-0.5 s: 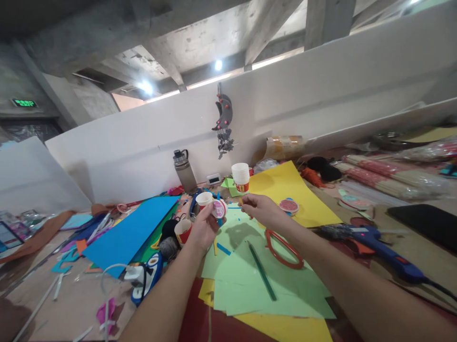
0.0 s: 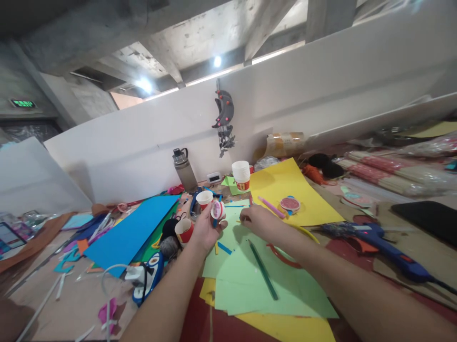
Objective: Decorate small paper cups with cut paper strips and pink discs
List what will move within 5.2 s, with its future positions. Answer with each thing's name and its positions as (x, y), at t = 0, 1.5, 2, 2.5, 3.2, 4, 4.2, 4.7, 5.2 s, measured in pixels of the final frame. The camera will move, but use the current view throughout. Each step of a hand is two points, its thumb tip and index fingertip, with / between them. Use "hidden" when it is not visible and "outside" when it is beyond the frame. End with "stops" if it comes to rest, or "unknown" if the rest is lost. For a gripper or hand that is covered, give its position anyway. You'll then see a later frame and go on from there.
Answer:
small cut paper cup with pink disc: (217, 210) (225, 205) (222, 204) (224, 204) (227, 203) (229, 205) stops
thin yellow paper strip: (239, 223) (241, 239) stops
blue hot glue gun: (371, 239) (367, 239) (316, 210) (270, 184) (262, 203) stops
left hand: (213, 200)/(218, 204) (229, 211)/(227, 200) (220, 207)/(225, 204) (217, 203)/(220, 203) (223, 205)/(222, 202) (224, 206)/(224, 204) stops
right hand: (245, 220)/(242, 224) (373, 258)/(381, 255) unknown

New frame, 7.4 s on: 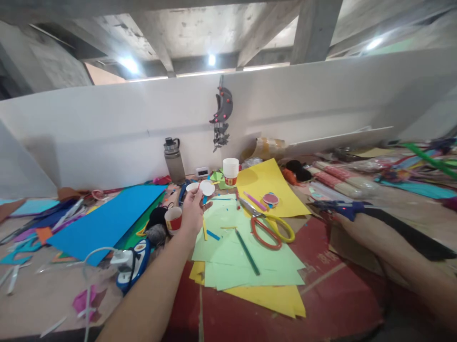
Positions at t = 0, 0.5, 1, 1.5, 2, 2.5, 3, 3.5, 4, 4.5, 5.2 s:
small cut paper cup with pink disc: (207, 188) (206, 188) (211, 191) (218, 200) (226, 205) (227, 207) (227, 209) (227, 209) (226, 210) (226, 211) (222, 209)
thin yellow paper strip: (228, 228) (228, 228) (230, 212) (232, 197) (231, 199) (231, 198) (231, 202) stops
left hand: (203, 189)/(201, 188) (203, 189)/(200, 188) (208, 191)/(207, 188) (213, 196)/(214, 197) (223, 199)/(224, 197) (226, 200)/(226, 197) (233, 206)/(228, 198) (234, 206)/(229, 199) (232, 205)/(228, 201) (230, 206)/(228, 205) (226, 207)/(226, 204)

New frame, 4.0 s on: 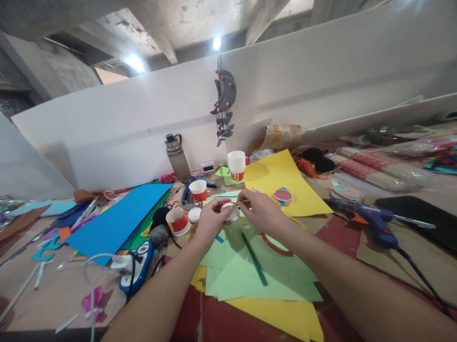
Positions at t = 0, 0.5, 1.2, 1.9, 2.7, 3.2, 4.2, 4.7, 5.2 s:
small cut paper cup with pink disc: (229, 211) (229, 212) (224, 209) (227, 212) (230, 211) (223, 197) (221, 197) (214, 198) (209, 200)
thin yellow paper strip: (235, 203) (235, 204) (237, 203) (240, 202) (240, 197) (237, 187) (234, 183) (225, 183) (217, 186)
scissors with orange and yellow handles: (272, 242) (272, 242) (272, 242) (272, 242) (272, 242) (272, 242) (272, 242) (268, 225) (271, 214)
left hand: (235, 206)/(232, 200) (234, 206)/(232, 204) (229, 207)/(229, 204) (234, 209)/(233, 204) (234, 206)/(235, 203) (226, 205)/(228, 189) (225, 197)/(225, 196) (219, 196)/(217, 193) (216, 198)/(212, 195)
right hand: (241, 202)/(239, 205) (241, 203)/(238, 206) (233, 209)/(230, 199) (238, 205)/(234, 201) (240, 198)/(237, 194) (229, 200)/(230, 206) (233, 197)/(232, 197) (274, 228)/(273, 220) (268, 221)/(259, 203)

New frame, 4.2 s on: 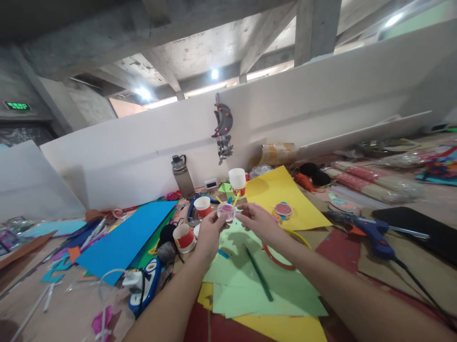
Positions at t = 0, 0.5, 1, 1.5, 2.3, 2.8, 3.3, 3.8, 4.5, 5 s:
small cut paper cup with pink disc: (226, 212) (219, 213) (214, 215) (213, 214) (221, 217) (223, 219) (232, 223) (234, 224) (233, 225) (233, 229)
thin yellow paper strip: (236, 199) (229, 199) (222, 201) (222, 200) (229, 200) (233, 209) (248, 215) (249, 217) (248, 222) (246, 222)
scissors with orange and yellow handles: (280, 246) (270, 238) (272, 226) (263, 229) (266, 219) (264, 237) (284, 233) stops
left hand: (229, 212)/(229, 211) (223, 211)/(221, 209) (220, 213)/(217, 210) (218, 211)/(215, 209) (226, 217)/(222, 212) (229, 222)/(223, 214) (238, 229)/(232, 220) (242, 232)/(234, 222) (240, 233)/(233, 222) (237, 231)/(233, 218)
right hand: (236, 212)/(236, 212) (279, 242)/(278, 235) (271, 235)/(262, 218) (254, 232)/(248, 220) (255, 223)/(254, 207) (270, 245)/(264, 233) (243, 220)/(243, 221) (244, 220)/(247, 226) (243, 227)/(243, 228) (240, 232)/(240, 230)

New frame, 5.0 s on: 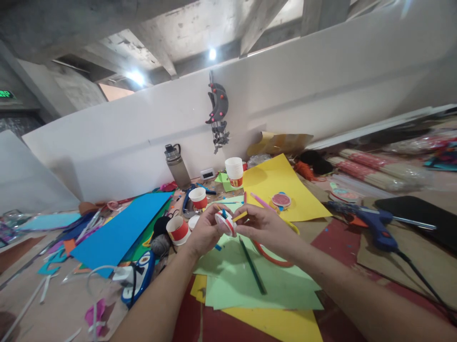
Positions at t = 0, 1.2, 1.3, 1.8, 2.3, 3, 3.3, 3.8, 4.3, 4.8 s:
small cut paper cup with pink disc: (226, 223) (220, 220) (221, 220) (215, 216) (213, 220) stops
thin yellow paper strip: (240, 216) hidden hidden (222, 206) (220, 204) hidden hidden hidden hidden hidden
left hand: (229, 226)/(226, 211) (222, 210)/(230, 207) (223, 210)/(229, 208) (221, 209)/(224, 208) (221, 210)/(222, 210) (225, 211)/(223, 210) stops
right hand: (232, 227)/(233, 225) (233, 222)/(226, 219) (232, 219)/(229, 215) (222, 213)/(226, 203) (218, 210)/(223, 202) (218, 213)/(223, 203) stops

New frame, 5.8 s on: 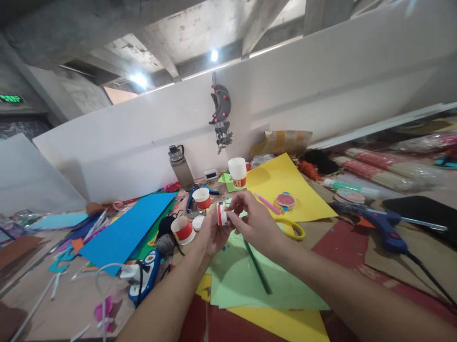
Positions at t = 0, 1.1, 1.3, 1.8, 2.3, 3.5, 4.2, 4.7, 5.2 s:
small cut paper cup with pink disc: (221, 215) (224, 215) (224, 214) (225, 214) (226, 214) (206, 204) (210, 206) stops
thin yellow paper strip: hidden (243, 203) (241, 204) (239, 201) (238, 196) (217, 191) (222, 193) stops
scissors with orange and yellow handles: (283, 230) (283, 230) (283, 230) (283, 230) (283, 230) (255, 223) (252, 228) (253, 228) hidden
left hand: (224, 205)/(226, 207) (227, 211)/(220, 207) (227, 211)/(219, 207) (229, 209)/(220, 206) (230, 211)/(222, 204) (208, 199)/(204, 198) (213, 201)/(210, 199) stops
right hand: (229, 212)/(232, 206) (233, 208)/(234, 207) (232, 210)/(231, 208) (238, 199)/(234, 205) (238, 197)/(240, 194) (252, 228)/(249, 222) (247, 236)/(250, 237) (247, 234)/(253, 239) unknown

